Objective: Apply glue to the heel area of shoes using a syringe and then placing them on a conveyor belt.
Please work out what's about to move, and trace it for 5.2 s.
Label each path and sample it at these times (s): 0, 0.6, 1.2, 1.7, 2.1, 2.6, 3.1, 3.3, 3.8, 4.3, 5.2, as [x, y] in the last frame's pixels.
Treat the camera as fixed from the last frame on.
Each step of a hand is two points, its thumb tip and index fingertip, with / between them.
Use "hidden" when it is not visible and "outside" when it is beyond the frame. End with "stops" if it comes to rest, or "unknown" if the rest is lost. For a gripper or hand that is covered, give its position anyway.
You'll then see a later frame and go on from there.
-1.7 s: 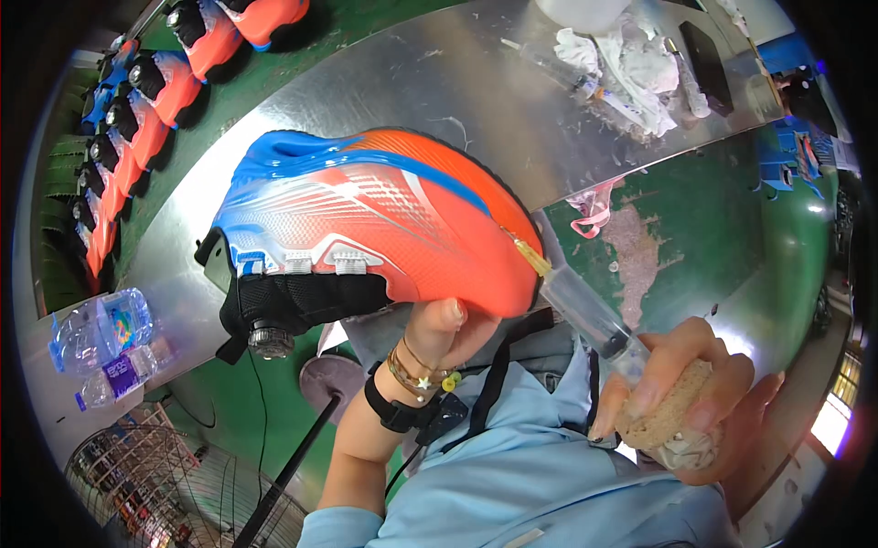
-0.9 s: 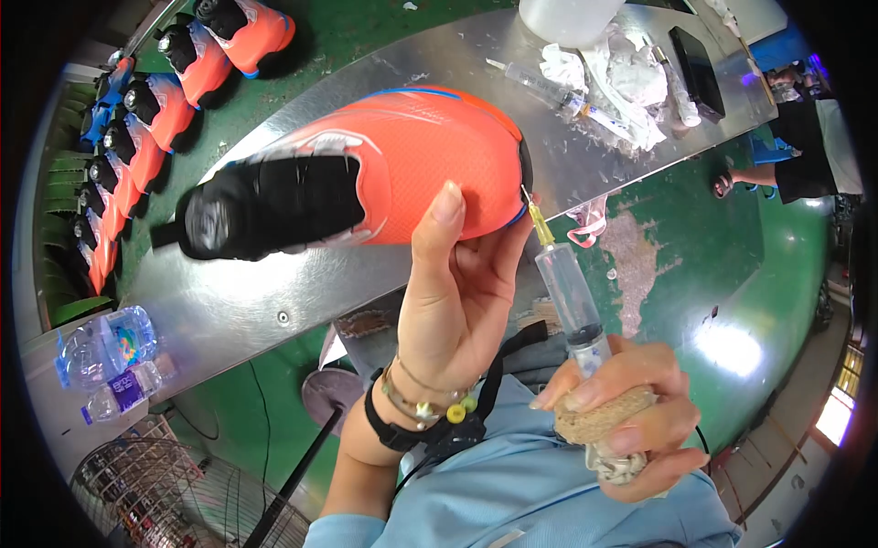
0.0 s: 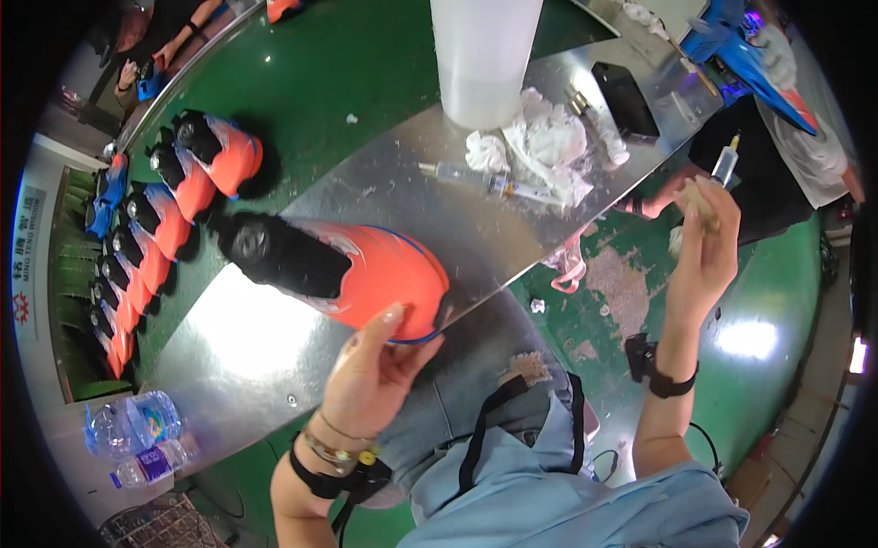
coral and blue sneaker: [350, 274] [255, 105] stops
coral and blue sneaker: hidden outside outside outside outside outside outside outside [234, 160] [309, 184] [303, 182]
glue syringe with tan rubber block: [713, 189] [751, 164] hidden hidden hidden hidden hidden hidden hidden hidden hidden
left hand: [381, 297]/[398, 284] [272, 178]/[287, 167] [289, 318]/[283, 302] [276, 367]/[269, 355] [277, 371]/[259, 345] [294, 380]/[281, 354] [289, 367]/[272, 339] [288, 357]/[271, 329] [281, 346]/[229, 331] [278, 340]/[223, 323] [271, 342]/[247, 321]
right hand: [699, 216]/[695, 192] [719, 184]/[719, 165] [553, 240]/[544, 226] [428, 249]/[408, 238] [288, 14]/[294, 15] outside outside outside [240, 123]/[238, 120] [281, 255]/[282, 245] [291, 262]/[293, 260]

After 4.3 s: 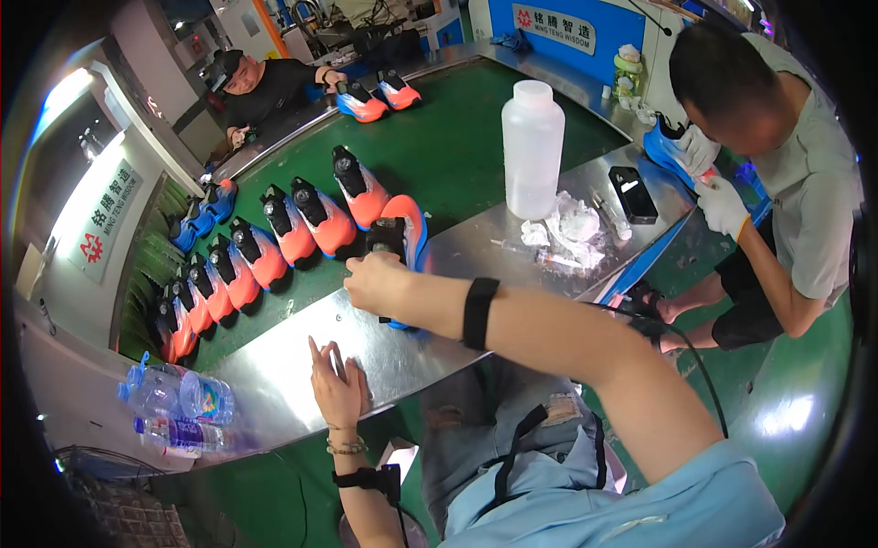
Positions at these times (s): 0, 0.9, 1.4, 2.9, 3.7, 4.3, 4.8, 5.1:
coral and blue sneaker: [399, 251] [397, 247] [373, 316] [402, 315] [403, 321] [403, 321] [401, 323] [400, 328]
left hand: [348, 365]/[308, 338] [342, 365]/[326, 344] [328, 369]/[319, 349] [322, 375]/[311, 357] [321, 378]/[312, 359] [323, 380]/[316, 360] [357, 263]/[358, 250] [368, 246]/[380, 260]
right hand: [370, 296]/[371, 291] [382, 298]/[383, 297] [368, 306]/[360, 305] [430, 366]/[417, 365] [583, 280]/[563, 259] [576, 282]/[569, 270] [588, 305]/[576, 274] [577, 316]/[558, 262]

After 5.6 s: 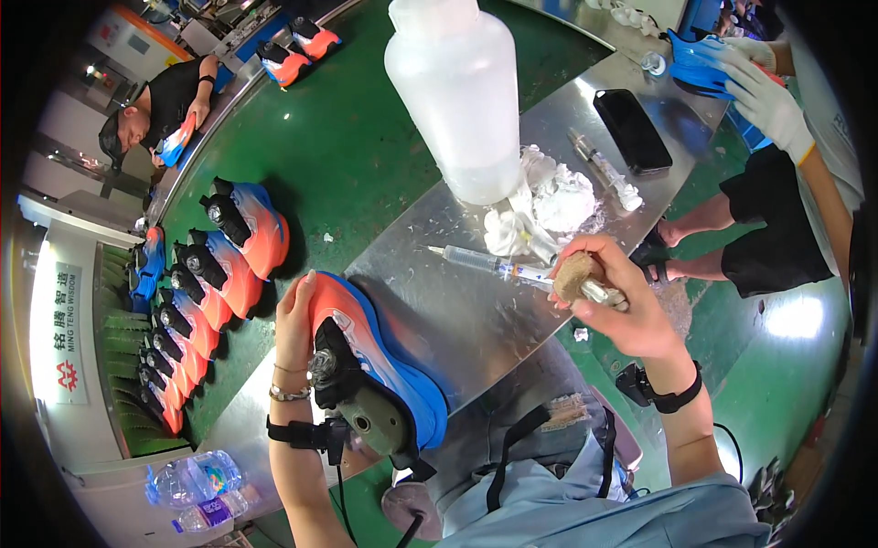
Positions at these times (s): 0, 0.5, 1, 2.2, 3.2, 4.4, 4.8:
coral and blue sneaker: [370, 370] [374, 365] [336, 420] [329, 444] [345, 411] [394, 417] [404, 417]
glue syringe with tan rubber block: [573, 274] [617, 260] [617, 289] [472, 460] [493, 440] [454, 435] [479, 463]
left hand: [307, 274]/[323, 277] [309, 273]/[327, 280] [229, 367]/[237, 335] [288, 482]/[240, 365] [199, 359]/[206, 343] [399, 503]/[402, 477] [426, 505]/[436, 457]
right hand: [581, 296]/[568, 250] [652, 265]/[607, 228] [674, 276]/[614, 253] [616, 521]/[542, 526] [564, 433]/[511, 456] [490, 421]/[446, 420] [527, 453]/[479, 460]

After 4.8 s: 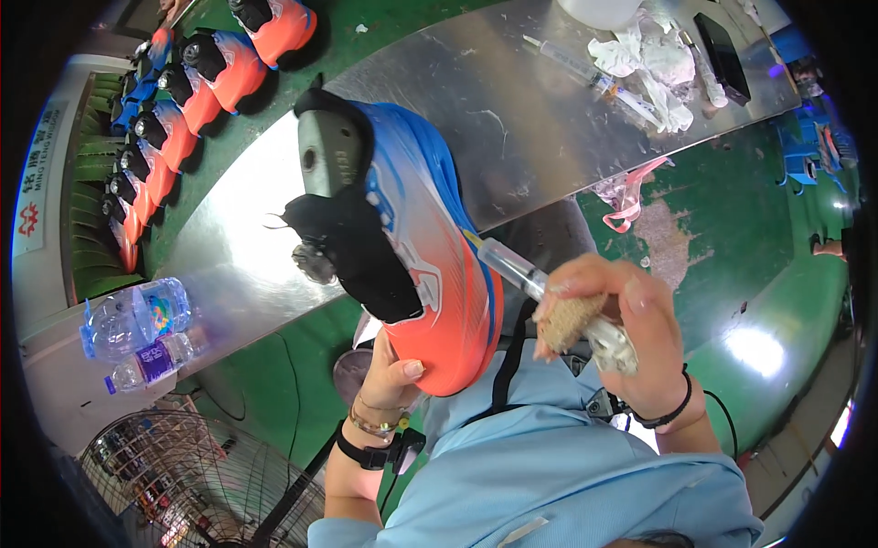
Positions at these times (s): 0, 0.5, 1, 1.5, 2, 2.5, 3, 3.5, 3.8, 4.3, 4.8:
coral and blue sneaker: [405, 247] [439, 195] [459, 156] [463, 112] [388, 196] [323, 199] [364, 249] [335, 243] [334, 247] [346, 250] [308, 240]
glue syringe with tan rubber block: [551, 295] [666, 316] [673, 281] [636, 290] [721, 194] [708, 162] [507, 85] [330, 116] [323, 128] [330, 129] outside
left hand: [416, 369]/[436, 307] [510, 274]/[525, 191] [534, 187]/[552, 140] [537, 126]/[553, 123] [392, 293]/[404, 257] [324, 246]/[270, 199] [377, 284]/[385, 279] [373, 282]/[383, 283] [376, 281]/[385, 282] [382, 281]/[388, 280] [305, 273]/[270, 260]
right hand: [636, 286]/[548, 291] [774, 378]/[689, 371] [762, 419]/[702, 348] [672, 418]/[613, 375] [726, 248]/[716, 210] [724, 175]/[708, 151] [549, 149]/[512, 157] [356, 184]/[322, 162] [347, 199]/[317, 175] [351, 197]/[323, 175] [473, 47]/outside

